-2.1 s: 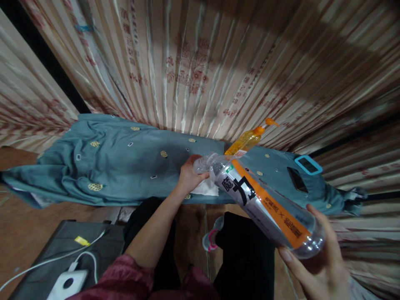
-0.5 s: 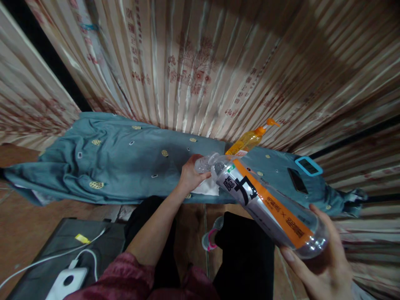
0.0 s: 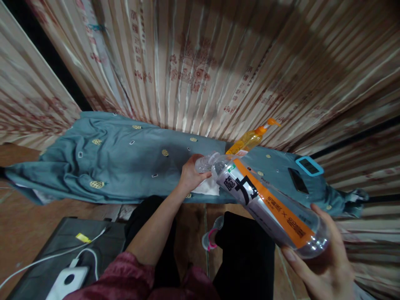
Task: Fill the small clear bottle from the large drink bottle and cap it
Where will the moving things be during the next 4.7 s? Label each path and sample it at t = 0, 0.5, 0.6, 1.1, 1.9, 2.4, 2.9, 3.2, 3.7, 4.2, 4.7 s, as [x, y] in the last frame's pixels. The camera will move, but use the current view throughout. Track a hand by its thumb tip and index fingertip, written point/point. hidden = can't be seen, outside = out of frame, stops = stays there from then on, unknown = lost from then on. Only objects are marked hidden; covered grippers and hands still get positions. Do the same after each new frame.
right hand: [274, 242]/[311, 208] [274, 241]/[310, 207] [275, 242]/[312, 208] [275, 243]/[312, 208] [280, 242]/[316, 206] [280, 236]/[312, 205] [281, 235]/[312, 203] [280, 233]/[312, 203] [280, 234]/[319, 203] [278, 239]/[317, 207] [280, 239]/[319, 206]

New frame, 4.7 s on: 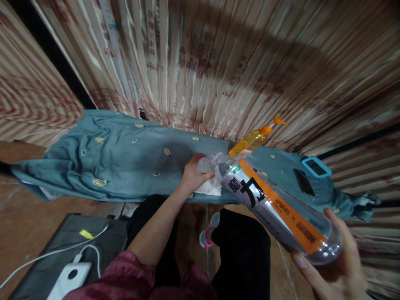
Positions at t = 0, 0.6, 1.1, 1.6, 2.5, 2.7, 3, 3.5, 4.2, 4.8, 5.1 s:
right hand: [285, 245]/[328, 212] [284, 245]/[327, 213] [284, 245]/[327, 212] [284, 245]/[326, 212] [282, 244]/[322, 211] [281, 243]/[320, 212] [285, 240]/[323, 212] [284, 242]/[324, 212] [282, 243]/[323, 212] [269, 234]/[311, 198] [284, 245]/[326, 213]

